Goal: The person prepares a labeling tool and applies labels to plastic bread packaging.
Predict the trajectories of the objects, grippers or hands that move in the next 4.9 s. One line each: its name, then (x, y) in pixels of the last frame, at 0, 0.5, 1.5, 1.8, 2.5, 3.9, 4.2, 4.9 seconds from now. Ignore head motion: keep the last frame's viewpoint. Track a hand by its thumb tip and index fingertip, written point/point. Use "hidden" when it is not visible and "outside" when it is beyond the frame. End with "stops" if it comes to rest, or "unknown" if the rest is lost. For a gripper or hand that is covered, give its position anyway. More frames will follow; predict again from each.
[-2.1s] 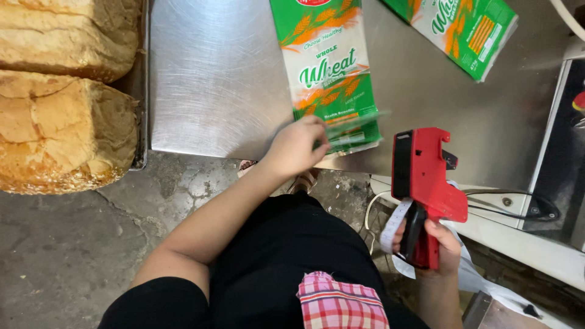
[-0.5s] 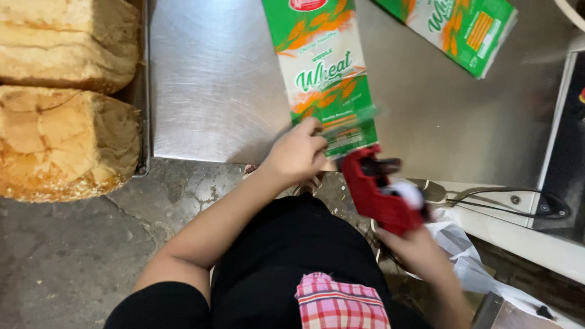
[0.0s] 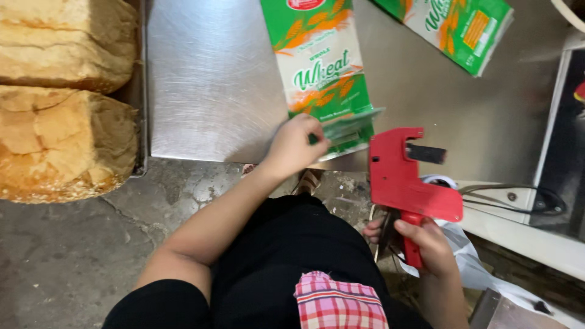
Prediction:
red price label gun: (407, 187) (374, 171) (374, 176) (418, 181) (416, 187) (408, 189) (375, 184) (392, 183)
left hand: (325, 144)/(317, 141) (311, 136)/(326, 132) (316, 140)/(321, 132) (326, 151)/(322, 148) (324, 161)/(320, 150) (327, 131)/(315, 130) (324, 141)/(327, 138) (328, 133)/(319, 131)
right hand: (403, 222)/(387, 207) (361, 206)/(369, 193) (373, 215)/(381, 204) (408, 213)/(399, 212) (399, 223)/(398, 218) (401, 219)/(385, 210) (377, 221)/(383, 208) (373, 218)/(368, 209)

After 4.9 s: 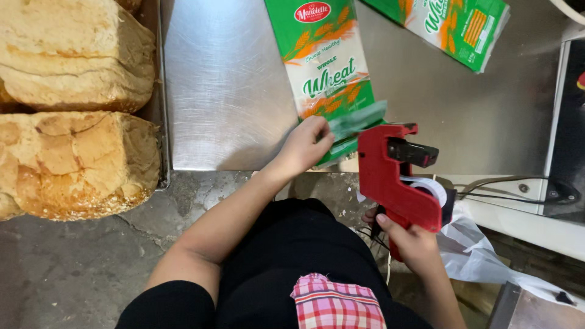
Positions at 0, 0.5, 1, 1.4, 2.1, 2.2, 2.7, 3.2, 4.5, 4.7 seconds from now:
red price label gun: (399, 183) (396, 187) (375, 187) (425, 186) (403, 199) (398, 201) (373, 175) (424, 197) (432, 202) (425, 203)
stack of green wheat bread bags: (324, 69) (319, 73) (333, 88) (329, 72) (316, 73) (318, 75) (317, 68) (322, 77) (322, 79) (322, 82)
left hand: (332, 137)/(324, 135) (329, 156)/(352, 134) (325, 155)/(334, 147) (328, 151)/(327, 147) (327, 145)/(340, 139) (328, 149)/(337, 148) (314, 139)/(331, 135) (330, 153)/(324, 151) (329, 160)/(332, 149) (331, 160)/(323, 156)
right hand: (382, 218)/(376, 209) (385, 222)/(384, 207) (376, 220)/(374, 210) (423, 216)/(401, 205) (406, 234)/(382, 222) (397, 235)/(378, 223) (362, 215)/(363, 204) (423, 230)/(403, 221) (439, 237)/(412, 225) (432, 239)/(406, 225)

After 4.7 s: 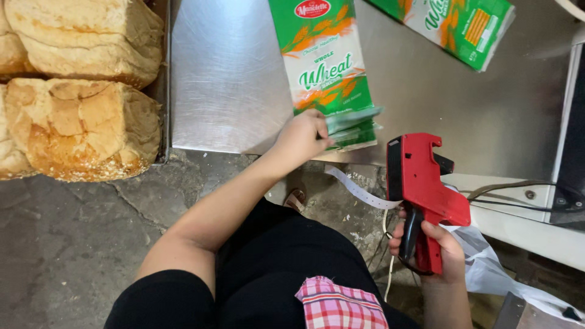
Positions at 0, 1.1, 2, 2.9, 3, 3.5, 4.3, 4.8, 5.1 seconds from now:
red price label gun: (424, 189) (411, 189) (411, 185) (410, 188) (419, 190) (411, 187) (411, 191) (368, 177) (413, 186)
stack of green wheat bread bags: (323, 63) (324, 66) (322, 67) (324, 66) (327, 71) (326, 75) (323, 74) (325, 73) (318, 71)
left hand: (330, 142)/(322, 138) (328, 141)/(322, 137) (325, 150)/(320, 146) (326, 153)/(322, 150) (332, 152)/(326, 147) (329, 146)/(331, 138) (338, 148)/(359, 136) (323, 146)/(333, 139) (330, 159)/(327, 156)
right hand: (430, 225)/(404, 212) (415, 224)/(391, 213) (405, 215)/(391, 210) (399, 218)/(391, 212) (415, 218)/(397, 212) (417, 220)/(391, 211) (407, 223)/(389, 212) (367, 216)/(372, 213) (407, 215)/(400, 215)

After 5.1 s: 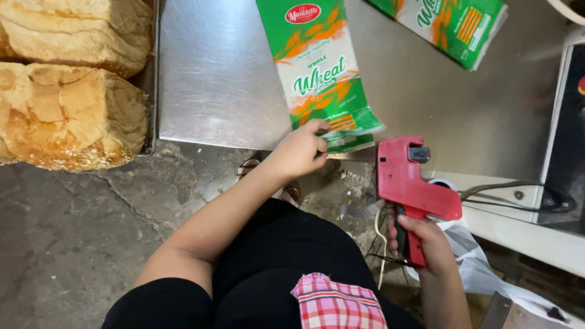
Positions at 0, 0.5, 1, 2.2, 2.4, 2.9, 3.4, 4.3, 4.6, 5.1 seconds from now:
red price label gun: (409, 187) (396, 188) (410, 187) (405, 188) (385, 181) (417, 187) (408, 187) (407, 184) (407, 186) (379, 192)
left hand: (327, 157)/(324, 154) (320, 127)/(318, 114) (325, 159)/(321, 155) (326, 139)/(318, 137) (320, 124)/(318, 122) (324, 158)/(321, 156) (321, 133)/(320, 129) (326, 145)/(318, 141) (322, 130)/(313, 129) (318, 157)/(319, 150)
right hand: (403, 216)/(396, 216) (392, 219)/(377, 208) (400, 219)/(394, 213) (405, 221)/(385, 212) (375, 217)/(373, 199) (402, 209)/(398, 216) (416, 216)/(388, 207) (415, 216)/(389, 207) (417, 216)/(388, 208) (378, 233)/(382, 225)

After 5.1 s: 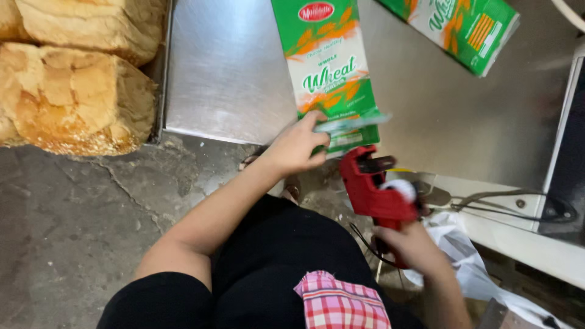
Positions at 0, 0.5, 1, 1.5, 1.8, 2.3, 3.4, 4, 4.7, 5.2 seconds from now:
red price label gun: (378, 192) (410, 187) (402, 186) (385, 187) (412, 184) (403, 186) (401, 186) (407, 185) (367, 177) (403, 184)
left hand: (319, 154)/(321, 148) (329, 150)/(324, 147) (321, 127)/(323, 124) (320, 157)/(320, 141) (326, 148)/(323, 142) (323, 127)/(319, 126) (324, 132)/(324, 130) (329, 152)/(322, 148) (318, 141)/(324, 138) (330, 142)/(318, 137)
right hand: (377, 232)/(380, 225) (417, 218)/(393, 210) (411, 215)/(387, 209) (379, 225)/(379, 212) (408, 223)/(393, 215) (405, 216)/(382, 205) (400, 215)/(377, 204) (398, 214)/(388, 212) (364, 214)/(373, 218) (397, 214)/(380, 208)

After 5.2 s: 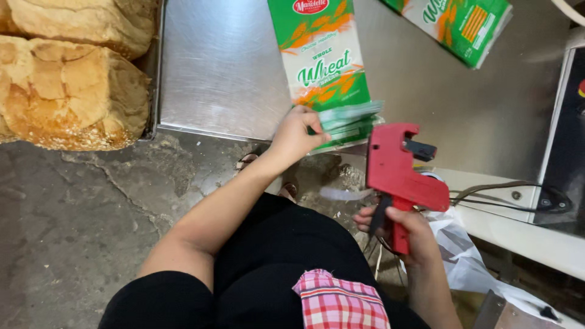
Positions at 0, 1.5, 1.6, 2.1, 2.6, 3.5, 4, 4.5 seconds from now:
red price label gun: (400, 178) (398, 175) (395, 175) (361, 171) (398, 177) (406, 178) (404, 179) (355, 164)
left hand: (327, 138)/(315, 133) (325, 142)/(341, 132) (325, 148)/(338, 134) (316, 126)/(330, 101) (320, 144)/(317, 140) (324, 151)/(317, 146) (320, 127)/(319, 124) (310, 128)/(320, 127)
right hand: (395, 209)/(378, 203) (383, 208)/(380, 191) (381, 210)/(377, 197) (360, 207)/(371, 194) (405, 208)/(380, 198) (393, 207)/(384, 201) (414, 210)/(387, 200) (353, 201)/(359, 194)

